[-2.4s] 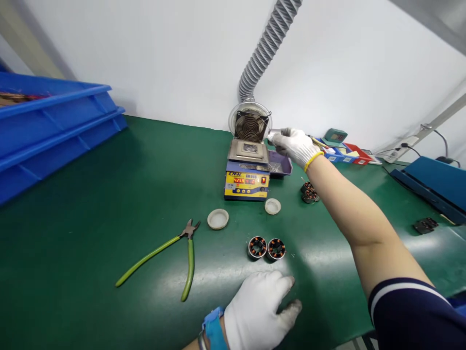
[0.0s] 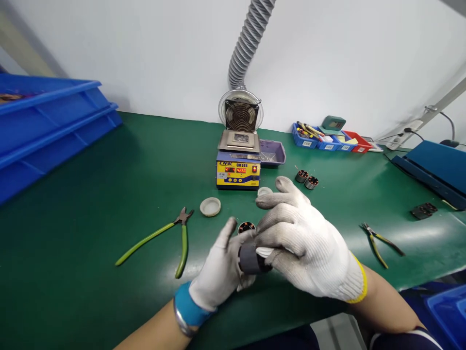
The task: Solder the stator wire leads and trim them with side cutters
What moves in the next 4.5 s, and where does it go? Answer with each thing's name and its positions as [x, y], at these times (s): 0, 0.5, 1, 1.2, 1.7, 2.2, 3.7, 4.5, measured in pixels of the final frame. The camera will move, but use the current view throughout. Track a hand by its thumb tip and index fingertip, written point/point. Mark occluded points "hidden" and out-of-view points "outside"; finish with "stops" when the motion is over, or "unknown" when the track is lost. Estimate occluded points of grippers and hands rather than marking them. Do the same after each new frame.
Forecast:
copper-wound stator: [251, 258] [257, 258] [244, 236] [247, 243] [249, 233] [252, 237] [265, 252] [268, 223]
left hand: [238, 219]/[250, 237] [248, 228]/[268, 241] [260, 241]/[248, 227] [258, 231]/[253, 228] [260, 236]/[243, 218] [264, 247]/[248, 223] [252, 231]/[255, 226] [207, 210]/[211, 213]
right hand: [264, 249]/[260, 255] [268, 240]/[263, 245] [268, 243]/[266, 234] [267, 261]/[266, 213] [262, 258]/[261, 231] [257, 254]/[259, 225] [262, 273]/[255, 247] [275, 239]/[265, 211]

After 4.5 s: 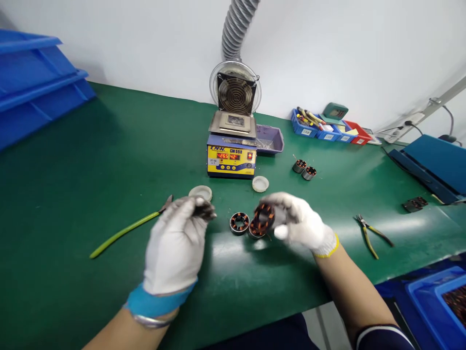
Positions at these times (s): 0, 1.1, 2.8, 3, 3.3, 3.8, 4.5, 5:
copper-wound stator: [264, 217] [270, 168] [249, 90] [266, 110] [281, 197] [279, 210] stops
copper-wound stator: [299, 166] [299, 166] [299, 166] [299, 166] [299, 166] [304, 168] [240, 230] [244, 238]
left hand: [194, 199]/[199, 203] [250, 243]/[256, 229] [252, 249]/[259, 232] [252, 249]/[259, 233] [255, 259]/[261, 240] [255, 248]/[260, 234] [229, 221]/[243, 227] [237, 230]/[241, 235]
right hand: [271, 233]/[261, 201] [271, 175]/[263, 169] [236, 90]/[244, 99] [264, 116]/[266, 109] [280, 208]/[280, 188] [303, 172]/[299, 156] [263, 200]/[255, 179] [262, 207]/[257, 208]

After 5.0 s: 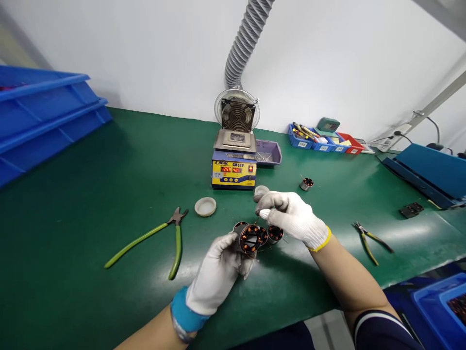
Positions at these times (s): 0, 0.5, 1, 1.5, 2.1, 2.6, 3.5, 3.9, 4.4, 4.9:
copper-wound stator: [249, 240] [245, 243] [244, 235] [245, 238] [260, 241] [266, 238] [279, 211] [271, 189] [274, 180] [268, 164]
left hand: [241, 237]/[245, 242] [239, 223]/[252, 229] [244, 230]/[254, 227] [231, 219]/[253, 233] [253, 250]/[259, 237] [263, 249]/[258, 244] [231, 220]/[235, 236] [270, 266]/[270, 273] [270, 268]/[272, 270] [275, 277]/[276, 269]
right hand: [263, 216]/[258, 216] [260, 229]/[258, 233] [262, 219]/[262, 223] [253, 254]/[234, 222] [265, 256]/[249, 223] [271, 251]/[256, 220] [279, 222]/[270, 198] [272, 199]/[267, 183] [275, 187]/[270, 171] [273, 169]/[264, 162]

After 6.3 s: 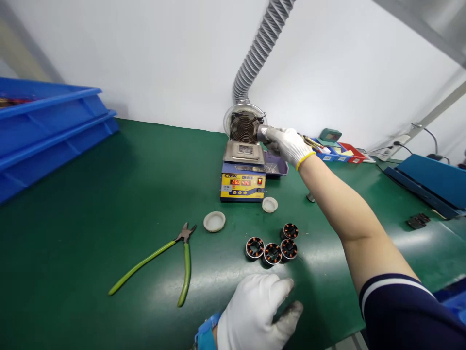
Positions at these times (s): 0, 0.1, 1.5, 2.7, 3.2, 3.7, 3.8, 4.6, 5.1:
copper-wound stator: hidden [284, 158] [300, 224] stops
copper-wound stator: [311, 197] [309, 200] [275, 257] [265, 266] [269, 269] [264, 266] [266, 268] [278, 252] [279, 250]
left hand: [295, 302]/[294, 290] [299, 307]/[298, 291] [261, 254]/[275, 252] [254, 248]/[267, 273] [259, 251]/[273, 261] [252, 242]/[268, 269] [251, 244]/[270, 271] [277, 267]/[273, 266] [279, 260]/[269, 272]

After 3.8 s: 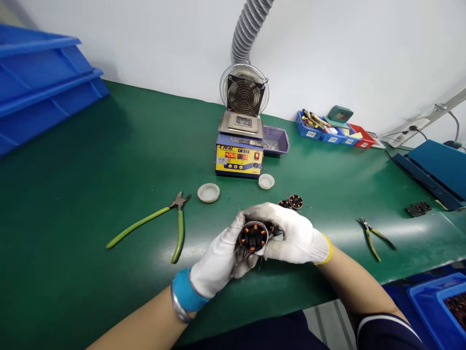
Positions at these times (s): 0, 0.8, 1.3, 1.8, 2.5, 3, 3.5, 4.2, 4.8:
copper-wound stator: [253, 236] [270, 221] [271, 220] [288, 184] [275, 175] [274, 170] [255, 97] [250, 94] [248, 104]
left hand: [238, 212]/[258, 239] [264, 235]/[260, 234] [266, 229]/[255, 240] [243, 215]/[242, 219] [265, 243]/[265, 235] [266, 247]/[269, 237] [267, 251]/[274, 241] stops
right hand: [258, 252]/[245, 214] [275, 227]/[267, 207] [276, 223]/[268, 206] [285, 192]/[287, 172] [277, 183]/[275, 168] [273, 168]/[274, 171] [263, 96]/[255, 95] [253, 109]/[247, 89] [243, 109]/[251, 103]

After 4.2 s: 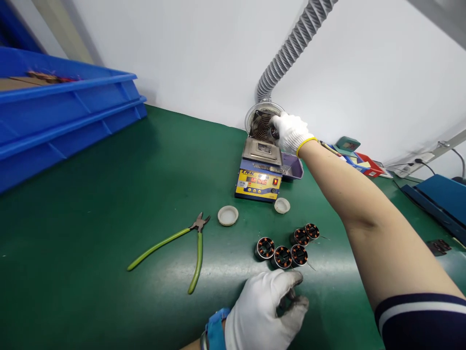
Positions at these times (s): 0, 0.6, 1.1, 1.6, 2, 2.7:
copper-wound stator: [275, 128] [272, 136] [316, 176] [325, 221] [328, 224] [322, 223]
left hand: [298, 298]/[303, 280] [297, 294]/[301, 278] [294, 288]/[293, 265] [292, 287]/[288, 254] [290, 299]/[287, 258] [291, 262]/[282, 259]
right hand: [277, 141]/[274, 125] [268, 141]/[275, 136] [317, 175]/[316, 176] [322, 224]/[323, 214] [327, 239]/[324, 224] [308, 240]/[315, 236]

